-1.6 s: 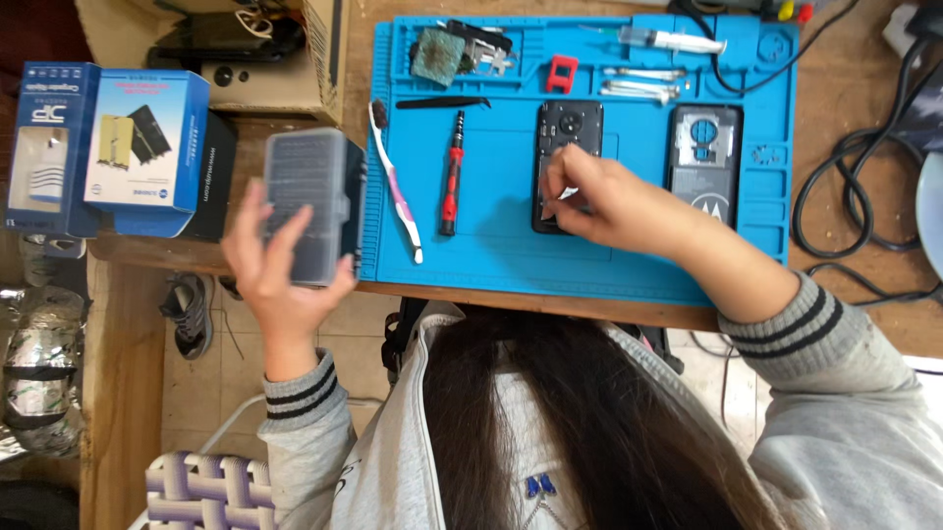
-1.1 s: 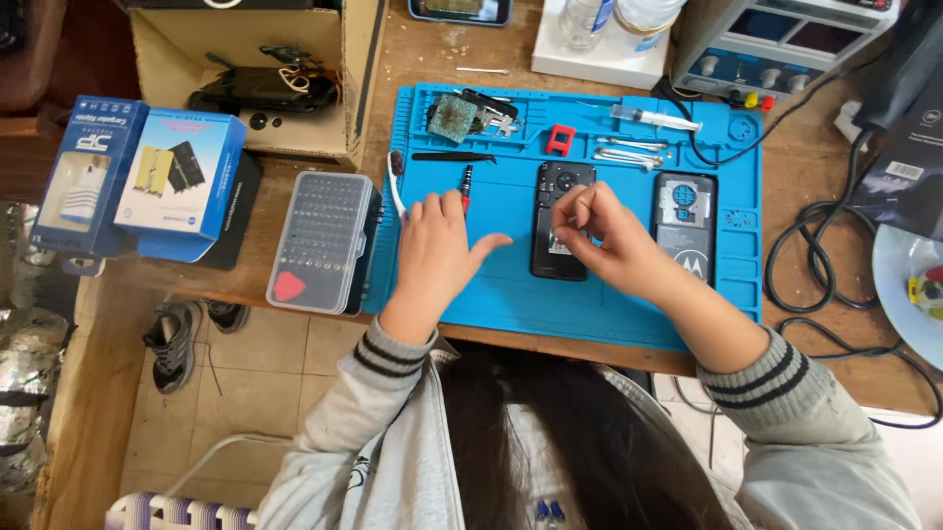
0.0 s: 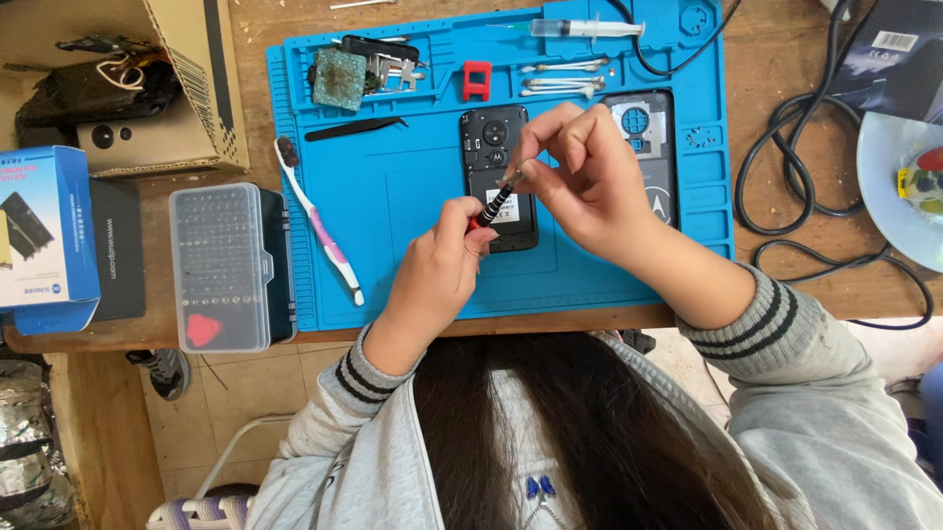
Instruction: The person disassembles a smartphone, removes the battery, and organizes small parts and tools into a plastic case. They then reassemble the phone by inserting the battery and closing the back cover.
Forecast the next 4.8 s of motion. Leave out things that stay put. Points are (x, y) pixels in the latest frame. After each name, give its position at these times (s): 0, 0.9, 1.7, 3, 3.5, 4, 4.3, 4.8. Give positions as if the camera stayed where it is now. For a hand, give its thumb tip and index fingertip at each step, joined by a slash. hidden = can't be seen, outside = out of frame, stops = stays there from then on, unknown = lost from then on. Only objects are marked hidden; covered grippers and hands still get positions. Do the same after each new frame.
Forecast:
red and black screwdriver: (483, 218) (484, 236) (540, 198) hidden hidden hidden hidden hidden
small metal screwdriver bit: (516, 175) (440, 144) hidden hidden hidden hidden hidden hidden
left hand: (487, 229)/(480, 214) (454, 195)/(480, 200) (441, 219)/(452, 215) (523, 205)/(539, 185) (505, 217)/(531, 186) (517, 212)/(556, 201) (504, 214)/(568, 214) (515, 206)/(558, 207)
right hand: (524, 164)/(563, 170) (473, 241)/(473, 252) (515, 218)/(514, 201) (506, 225)/(523, 217) (485, 247)/(508, 228) (498, 262)/(557, 202) (517, 220)/(522, 248) (496, 225)/(550, 211)

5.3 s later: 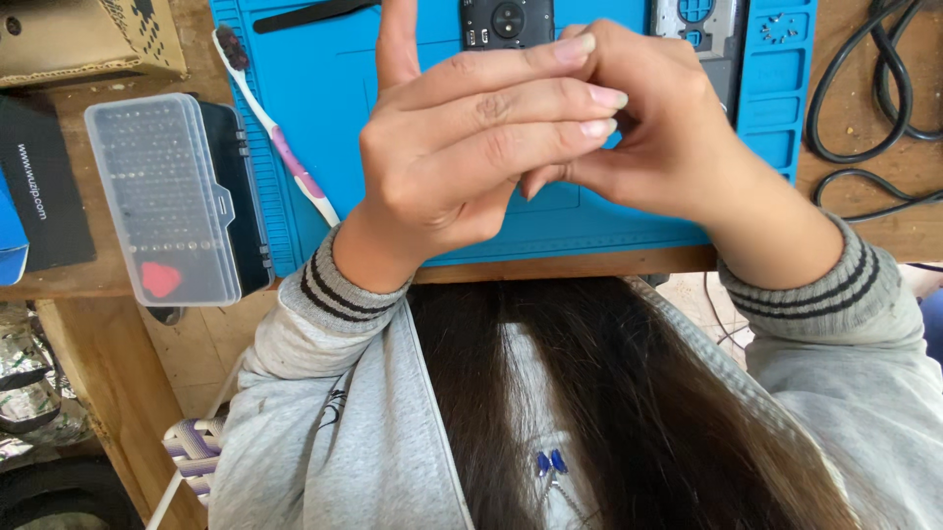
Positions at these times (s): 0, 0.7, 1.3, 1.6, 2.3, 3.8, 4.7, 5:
left hand: (548, 144)/(602, 129) (568, 157)/(641, 170) (587, 136)/(647, 93) (588, 163)/(626, 125) (518, 152)/(580, 159) (557, 163)/(593, 157) (569, 121)/(611, 143) (559, 135)/(597, 152)
right hand: (508, 177)/(559, 96) (607, 140)/(638, 152) (510, 153)/(601, 136) (528, 161)/(547, 138) (514, 153)/(535, 178) (503, 205)/(583, 117) (540, 143)/(533, 159) (518, 151)/(524, 169)

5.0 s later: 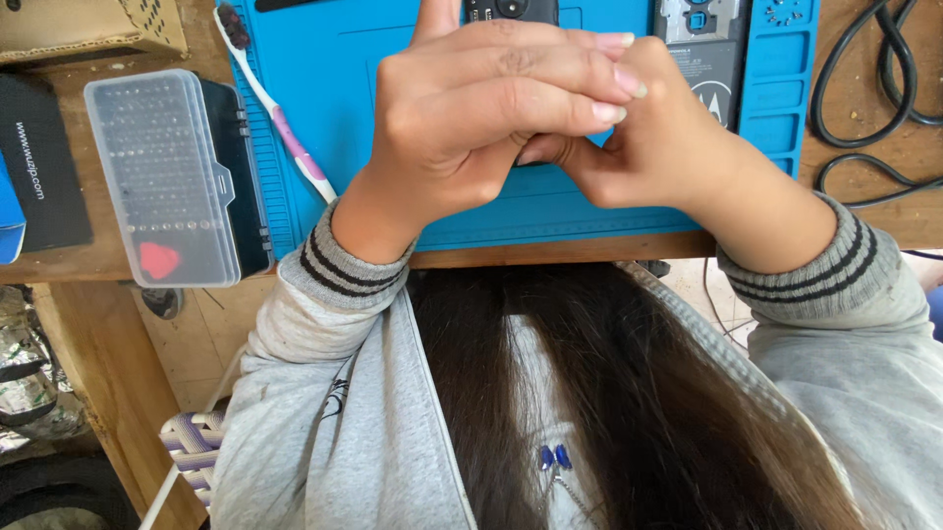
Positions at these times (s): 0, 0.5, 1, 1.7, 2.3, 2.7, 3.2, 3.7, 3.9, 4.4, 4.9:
left hand: (567, 99)/(603, 120) (548, 125)/(584, 129) (542, 107)/(593, 129) (548, 130)/(589, 147) (526, 121)/(587, 146) (510, 135)/(587, 146) (545, 134)/(589, 151) (552, 113)/(584, 129) (528, 132)/(593, 128) (532, 130)/(593, 153) (525, 141)/(579, 156)
right hand: (521, 131)/(528, 149) (524, 127)/(533, 129) (543, 154)/(557, 141) (499, 174)/(570, 119) (577, 122)/(555, 166) (590, 118)/(609, 138) (523, 160)/(583, 129) (537, 137)/(601, 97) (554, 116)/(550, 65) (540, 143)/(549, 151) (514, 148)/(569, 135)

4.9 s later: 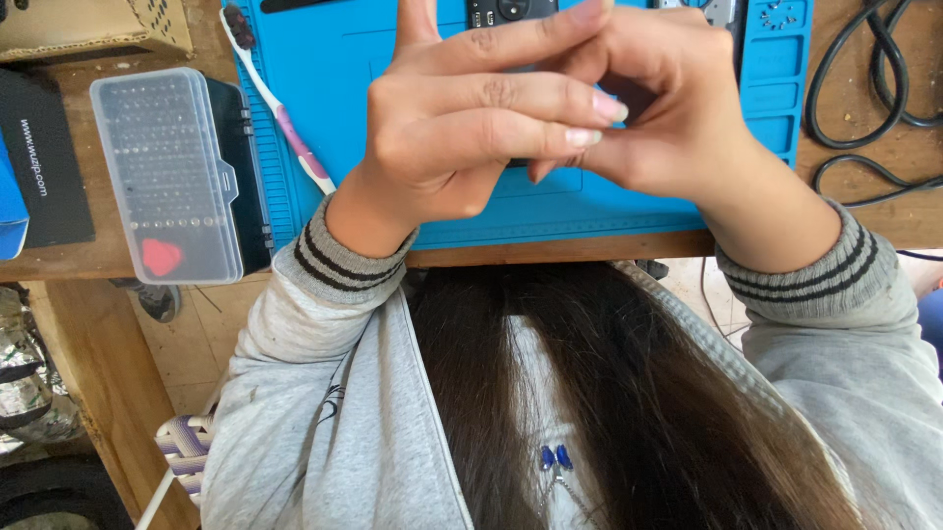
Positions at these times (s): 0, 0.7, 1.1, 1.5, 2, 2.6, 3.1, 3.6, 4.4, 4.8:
left hand: (529, 138)/(581, 154) (521, 118)/(579, 142) (528, 120)/(582, 145) (523, 112)/(583, 142) (523, 107)/(576, 136) (542, 132)/(569, 121) (556, 110)/(568, 104) (551, 104)/(561, 112) (546, 112)/(569, 120) (558, 119)/(568, 113)
right hand: (517, 147)/(570, 135) (534, 149)/(544, 135) (533, 153)/(547, 150) (516, 154)/(551, 109) (545, 128)/(521, 90) (508, 179)/(538, 106) (510, 175)/(589, 102) (523, 167)/(551, 66) (529, 186)/(553, 148) (538, 174)/(556, 144)

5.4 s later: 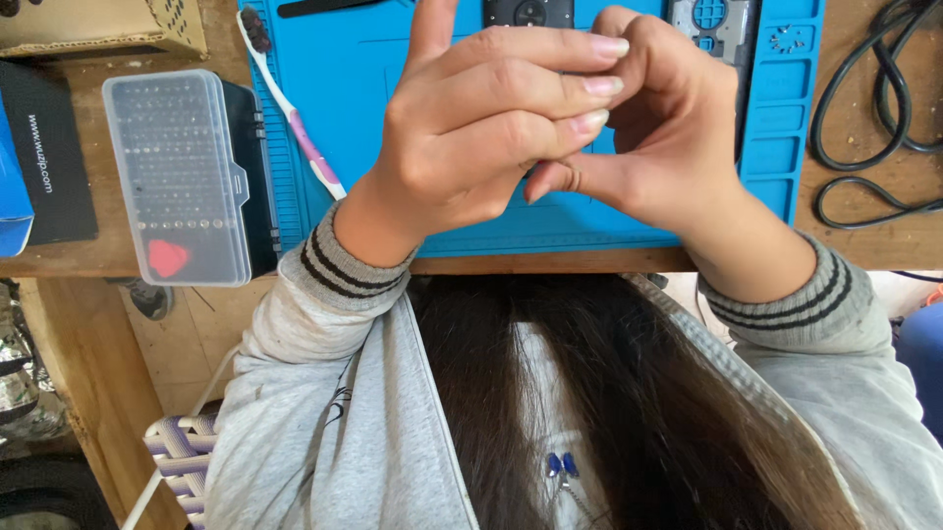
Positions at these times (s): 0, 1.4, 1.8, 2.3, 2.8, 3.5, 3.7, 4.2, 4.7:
plastic bit case with clear lid: (186, 178) (186, 178) (186, 178) (186, 178) (193, 179) (418, 151) (458, 146) (526, 128) (512, 133)
red and black screwdriver: hidden (784, 123) (443, 146) (379, 139) stops
black smartphone with back removed: (529, 15) (529, 15) (529, 15) (529, 15) (529, 15) (529, 15) (529, 15) (629, 89) (619, 59)
small metal screwdriver bit: hidden (448, 182) (323, 241) (240, 298) hidden hidden hidden hidden hidden
left hand: (569, 146)/(596, 136) (442, 167)/(446, 181) (326, 243)/(319, 237) (279, 286)/(228, 285) (270, 250)/(106, 188) (391, 239)/(355, 135) (446, 228)/(397, 128) (553, 208)/(486, 115) (469, 215)/(408, 90)
right hand: (531, 190)/(620, 116) (788, 150)/(798, 112) (457, 175)/(418, 165) (236, 338)/(209, 317) (249, 239)/(255, 235) (488, 160)/(502, 146) (525, 162)/(542, 144) (568, 168)/(571, 159) (594, 151)/(586, 148)

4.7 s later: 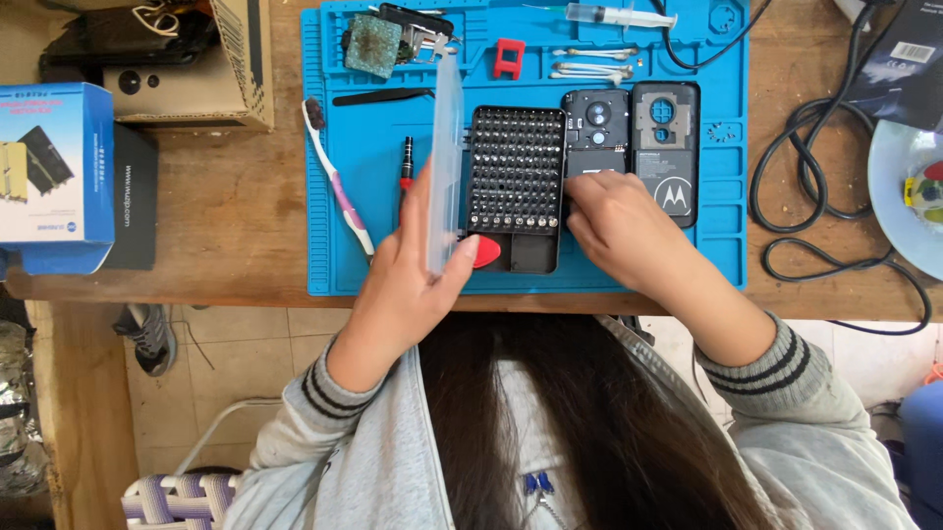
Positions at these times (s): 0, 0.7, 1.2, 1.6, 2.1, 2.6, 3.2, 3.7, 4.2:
plastic bit case with clear lid: (508, 184) (502, 187) (499, 191) (496, 192) stops
left hand: (474, 239)/(432, 150) (442, 263)/(414, 181) (454, 274)/(412, 183) (451, 281)/(408, 182) (449, 285)/(410, 189) (451, 287)/(399, 184) (451, 288)/(406, 186) stops
right hand: (576, 208)/(570, 206) (592, 226)/(558, 182) (554, 188)/(569, 187) (550, 172)/(552, 169) (540, 216)/(519, 185) (535, 204)/(519, 185) (553, 194)/(530, 192) (520, 198)/(539, 203) (546, 199)/(539, 191)

